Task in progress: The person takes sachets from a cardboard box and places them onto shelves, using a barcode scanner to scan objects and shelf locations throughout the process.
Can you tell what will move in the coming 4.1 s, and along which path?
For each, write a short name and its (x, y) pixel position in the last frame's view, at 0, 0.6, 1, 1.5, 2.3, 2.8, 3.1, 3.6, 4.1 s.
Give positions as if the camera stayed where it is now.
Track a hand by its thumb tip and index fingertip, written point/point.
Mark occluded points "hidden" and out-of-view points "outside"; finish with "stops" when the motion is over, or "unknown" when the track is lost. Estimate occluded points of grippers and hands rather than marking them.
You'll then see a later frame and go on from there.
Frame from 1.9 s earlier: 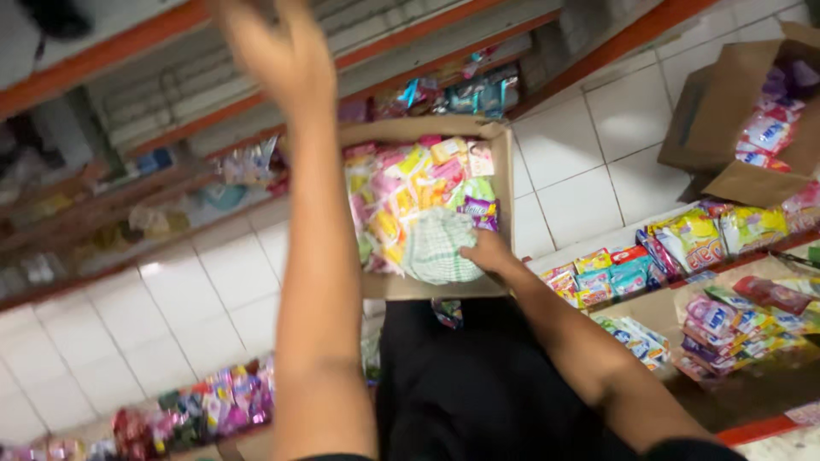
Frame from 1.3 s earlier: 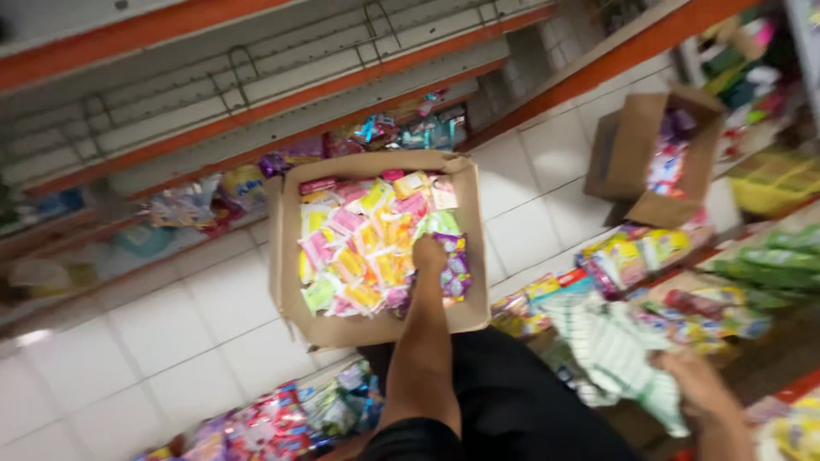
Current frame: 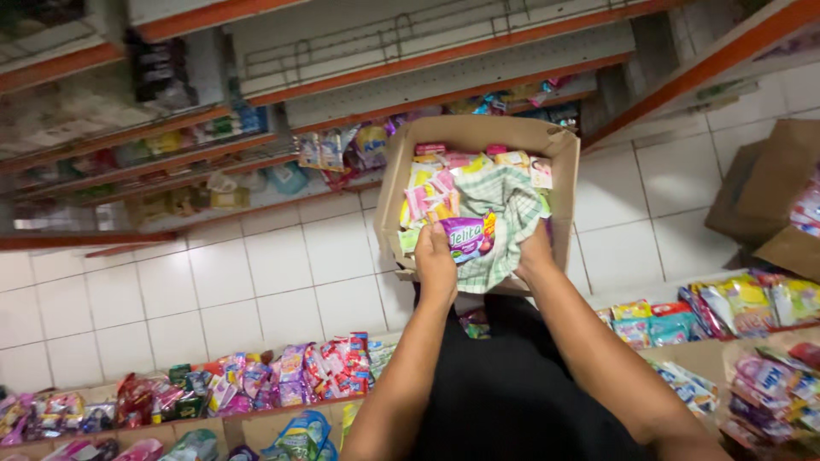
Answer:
green-and-white checked cloth: (502, 218) (473, 221) (505, 259) (505, 259) (505, 259) (505, 259) (505, 259) (505, 259) (478, 253)
purple Jelita sachet: (466, 238) (455, 236) (459, 161) outside outside outside outside hidden hidden
left hand: (440, 228)/(449, 235) (435, 225)/(436, 229) (435, 158)/(438, 166) outside outside outside outside (498, 176)/(489, 170) (496, 244)/(496, 239)
right hand: (509, 208)/(498, 201) (486, 210)/(489, 212) (515, 200)/(521, 181) outside outside outside outside (522, 187)/(532, 175) (502, 263)/(507, 246)

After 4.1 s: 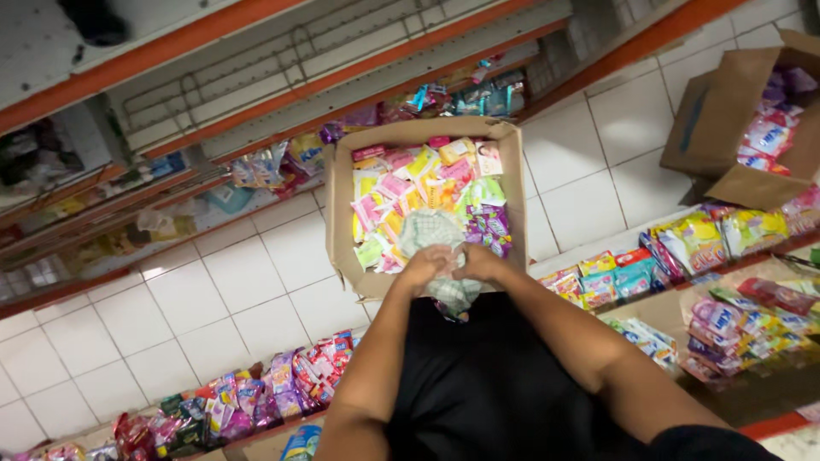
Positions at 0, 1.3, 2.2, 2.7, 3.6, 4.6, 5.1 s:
green-and-white checked cloth: (438, 251) (493, 242) (452, 274) (473, 265) (473, 265) (473, 265) (498, 252)
purple Jelita sachet: hidden hidden (401, 302) (412, 242) outside hidden hidden
left hand: (447, 258)/(447, 249) (465, 261)/(464, 253) (370, 279)/(384, 276) (384, 225)/(388, 225) outside unknown
right hand: (454, 277)/(459, 256) (473, 266)/(482, 249) (429, 269)/(429, 257) (440, 244)/(440, 211) outside (462, 216)/(467, 193) (537, 231)/(531, 219)

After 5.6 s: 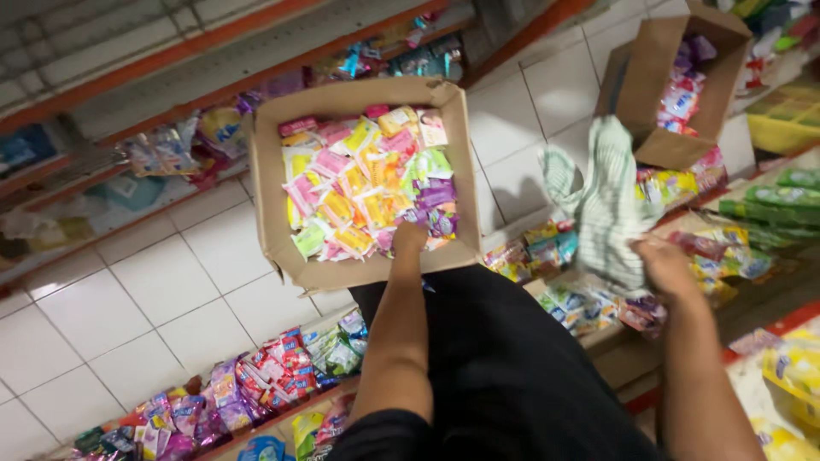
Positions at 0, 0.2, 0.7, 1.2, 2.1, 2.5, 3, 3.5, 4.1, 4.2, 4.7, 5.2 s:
green-and-white checked cloth: (602, 205) (573, 277) (462, 222) (441, 272) (428, 269) (419, 237) (442, 233) (442, 233) (442, 233) (442, 233) (421, 229) (502, 225)
purple Jelita sachet: hidden hidden (402, 242) (376, 283) (352, 267) (343, 220) (359, 133) outside outside outside hidden hidden
left hand: (426, 221)/(415, 230) (429, 218)/(417, 221) (410, 250)/(420, 245) (369, 266)/(373, 276) (332, 265)/(346, 240) (314, 222)/(330, 222) (352, 143)/(341, 123) outside outside outside (346, 162)/(334, 158) (401, 253)/(393, 258)
right hand: (636, 243)/(630, 245) (591, 256)/(588, 261) (411, 252)/(417, 233) (389, 286)/(380, 262) (369, 266)/(376, 241) (402, 232)/(411, 204) (376, 140)/(374, 115) outside outside outside (439, 249)/(438, 218) (535, 210)/(539, 218)

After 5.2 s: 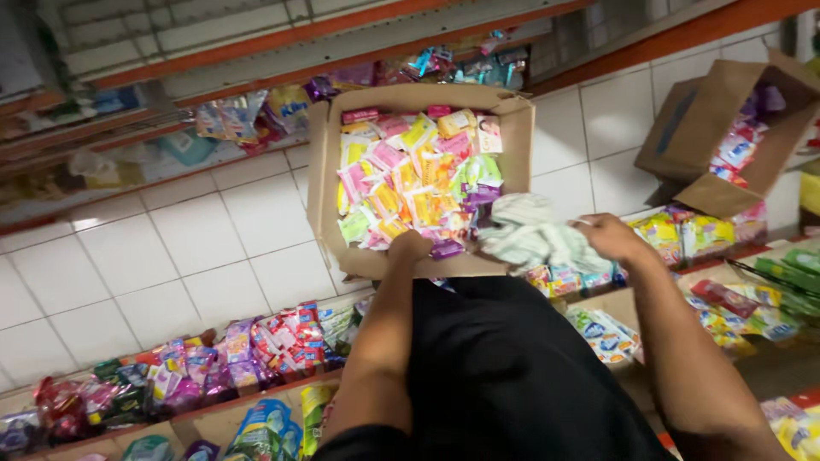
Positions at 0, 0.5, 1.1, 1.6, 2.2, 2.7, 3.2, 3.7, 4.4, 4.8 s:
green-and-white checked cloth: (536, 236) (549, 272) (471, 234) (450, 204) (448, 229) (443, 233) (465, 223) stops
purple Jelita sachet: hidden hidden hidden (420, 253) (409, 266) (405, 215) (453, 136) outside outside outside
left hand: (427, 244)/(418, 247) (440, 246)/(435, 246) (457, 238)/(452, 215) (412, 243)/(421, 231) (396, 247)/(410, 236) (411, 193)/(410, 194) (453, 157)/(442, 121) outside outside outside
right hand: (571, 228)/(573, 237) (563, 278)/(576, 264) (476, 254)/(483, 222) (458, 213)/(449, 200) (458, 206)/(441, 208) (431, 219)/(432, 220) (466, 160)/(473, 121) outside outside (447, 173)/(452, 152)

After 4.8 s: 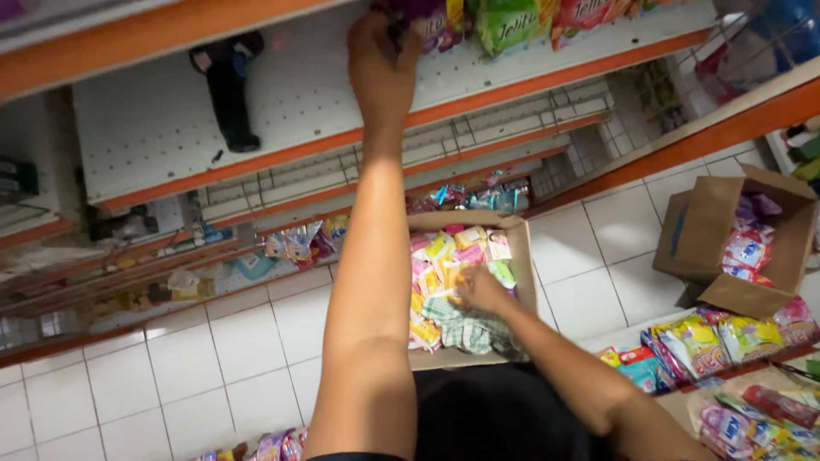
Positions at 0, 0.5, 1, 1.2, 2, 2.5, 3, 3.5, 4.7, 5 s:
green-and-white checked cloth: (471, 328) (480, 342) (612, 430) (618, 447) (468, 312) (456, 312) (461, 340) (477, 320) stops
purple Jelita sachet: hidden hidden hidden hidden hidden (432, 341) (385, 317) (476, 181) (446, 24) hidden
left hand: (415, 30)/(385, 17) (430, 277)/(426, 275) (497, 330)/(483, 326) (502, 331)/(486, 321) (470, 324)/(479, 313) (399, 330)/(415, 312) (348, 316)/(365, 298) (463, 201)/(448, 180) (438, 42)/(405, 37) (401, 72)/(383, 61)
right hand: (456, 286)/(460, 267) (487, 353)/(492, 345) (617, 409)/(628, 425) (612, 420)/(630, 428) (484, 317)/(495, 305) (453, 334)/(448, 328) (461, 341)/(464, 325) (483, 202)/(507, 163) (471, 131)/(473, 122) (476, 327)/(477, 304)

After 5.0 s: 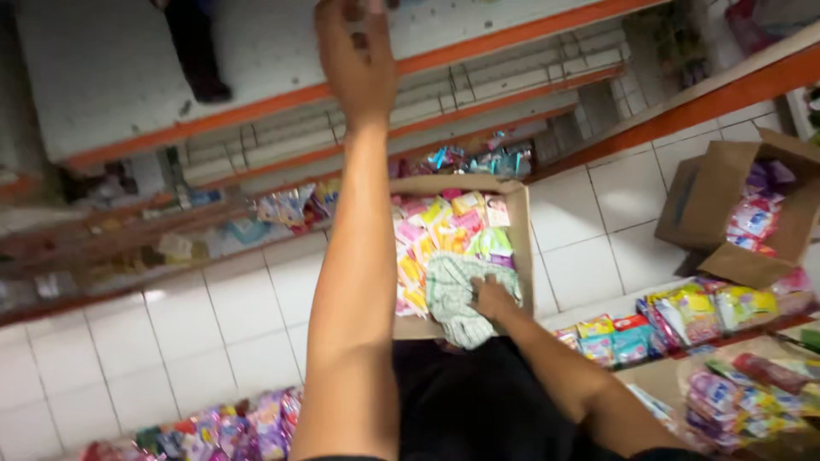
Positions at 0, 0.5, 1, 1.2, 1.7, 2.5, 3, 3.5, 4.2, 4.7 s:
green-and-white checked cloth: (464, 295) (464, 312) (619, 357) (631, 392) (555, 313) (417, 233) (409, 311) (423, 286) stops
purple Jelita sachet: hidden (492, 268) (492, 268) (492, 268) (486, 274) (442, 305) (361, 276) (420, 257) (424, 5) outside
left hand: (382, 23)/(362, 10) (453, 313)/(453, 313) (470, 274)/(468, 263) (485, 279)/(485, 261) (486, 278)/(480, 277) (428, 268)/(430, 256) (354, 254)/(369, 256) (407, 245)/(407, 233) (407, 15)/(397, 2) outside
right hand: (466, 302)/(468, 279) (462, 326)/(461, 292) (635, 343)/(624, 338) (639, 379)/(631, 370) (572, 328)/(566, 307) (434, 235)/(443, 220) (418, 311)/(416, 286) (433, 254)/(438, 235) (450, 12)/outside (442, 9)/outside

